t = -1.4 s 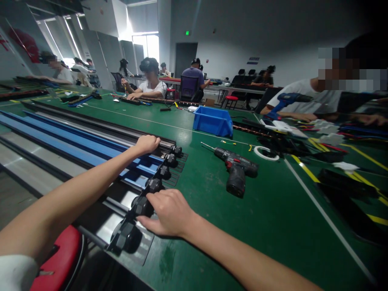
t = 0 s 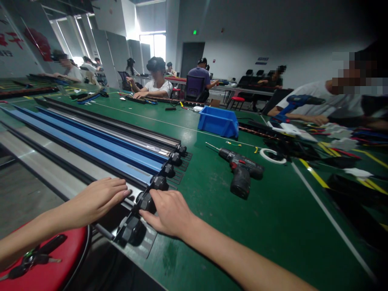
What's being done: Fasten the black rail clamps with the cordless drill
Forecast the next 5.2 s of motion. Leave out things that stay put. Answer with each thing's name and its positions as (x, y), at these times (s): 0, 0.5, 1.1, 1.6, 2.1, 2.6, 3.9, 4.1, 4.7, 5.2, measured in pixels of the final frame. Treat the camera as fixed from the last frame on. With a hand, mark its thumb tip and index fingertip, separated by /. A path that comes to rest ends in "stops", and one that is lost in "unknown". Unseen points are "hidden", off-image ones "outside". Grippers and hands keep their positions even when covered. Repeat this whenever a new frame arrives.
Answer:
black rail clamp with knob: (136, 233) (136, 233) hidden hidden hidden hidden (173, 167) (188, 164) (196, 167) (195, 166)
left hand: (127, 194)/(128, 199) (134, 149)/(131, 158) (162, 136)/(163, 137) (163, 140)/(165, 141) (163, 142)/(166, 141) (162, 142)/(165, 141) (159, 140)/(161, 140) (161, 143)/(161, 145) (161, 145)/(160, 149) (161, 145)/(159, 150)
right hand: (142, 213)/(153, 202) (129, 231)/(140, 218) (104, 254)/(100, 226) (105, 250)/(99, 227) (107, 249)/(99, 226) (98, 256)/(96, 224) (164, 171)/(166, 162) (185, 164)/(188, 163) (191, 173)/(195, 160) (190, 170)/(196, 165)

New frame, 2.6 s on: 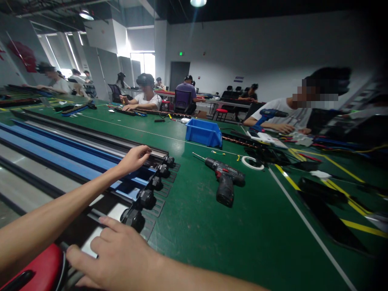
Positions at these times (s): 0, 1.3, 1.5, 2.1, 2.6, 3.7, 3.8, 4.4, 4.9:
black rail clamp with knob: hidden (160, 180) (175, 175) (183, 178) (182, 177) (247, 162) (248, 164) (250, 167) (249, 167)
left hand: (149, 154)/(152, 153) (146, 153)/(148, 153) (148, 156)/(149, 157) (148, 158)/(147, 161) stops
right hand: (72, 290)/(73, 251) (149, 185)/(151, 176) (171, 175)/(175, 175) (178, 184)/(182, 171) (177, 182)/(183, 176) (245, 157)/(251, 160) (243, 162)/(249, 164) (242, 163)/(246, 169) (242, 163)/(244, 168)

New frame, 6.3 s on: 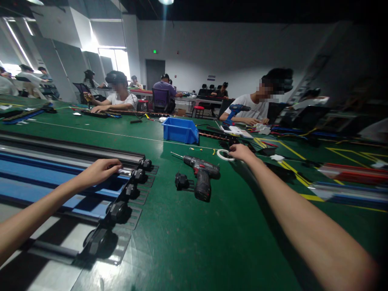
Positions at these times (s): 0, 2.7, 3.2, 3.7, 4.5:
right hand: (229, 153)/(228, 150) (232, 158)/(234, 157) (230, 156)/(234, 158) (236, 161)/(240, 165) (234, 164)/(234, 165)

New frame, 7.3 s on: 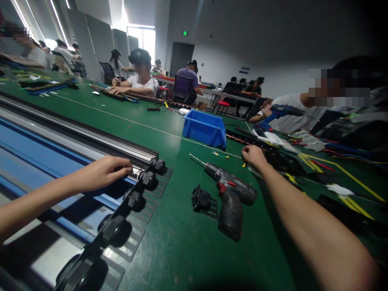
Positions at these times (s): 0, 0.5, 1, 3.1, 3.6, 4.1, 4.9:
long black and silver rail: hidden hidden hidden outside outside (96, 107) (100, 124)
right hand: (244, 153)/(242, 152) (252, 164)/(249, 161) (264, 187)/(262, 179) unknown

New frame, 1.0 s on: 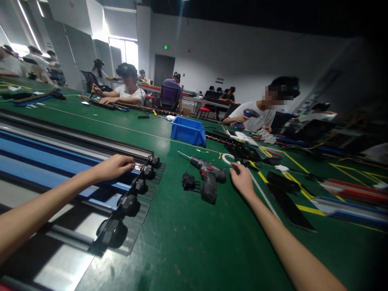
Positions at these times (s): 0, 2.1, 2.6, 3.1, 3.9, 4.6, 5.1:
long black and silver rail: hidden outside (43, 108) (99, 117) (100, 132) (99, 132) (101, 135)
right hand: (231, 169)/(231, 164) outside/(23, 270) (129, 147)/(133, 141) (160, 143)/(163, 143) (155, 147)/(159, 150) (159, 147)/(163, 156) (157, 147)/(162, 157)

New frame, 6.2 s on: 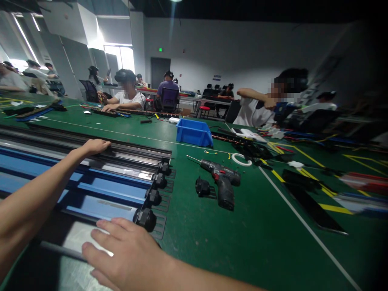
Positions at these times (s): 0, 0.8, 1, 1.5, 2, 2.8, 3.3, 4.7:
black rail clamp with knob: (204, 188) (204, 188) (204, 188) (204, 188) (204, 188) (204, 188) (204, 188) (177, 172)
right hand: (93, 273)/(90, 248) outside/(75, 273) outside/(64, 290) outside (161, 201)/(159, 187) (156, 207)/(155, 190) (154, 207)/(155, 190) (182, 175)/(177, 166)

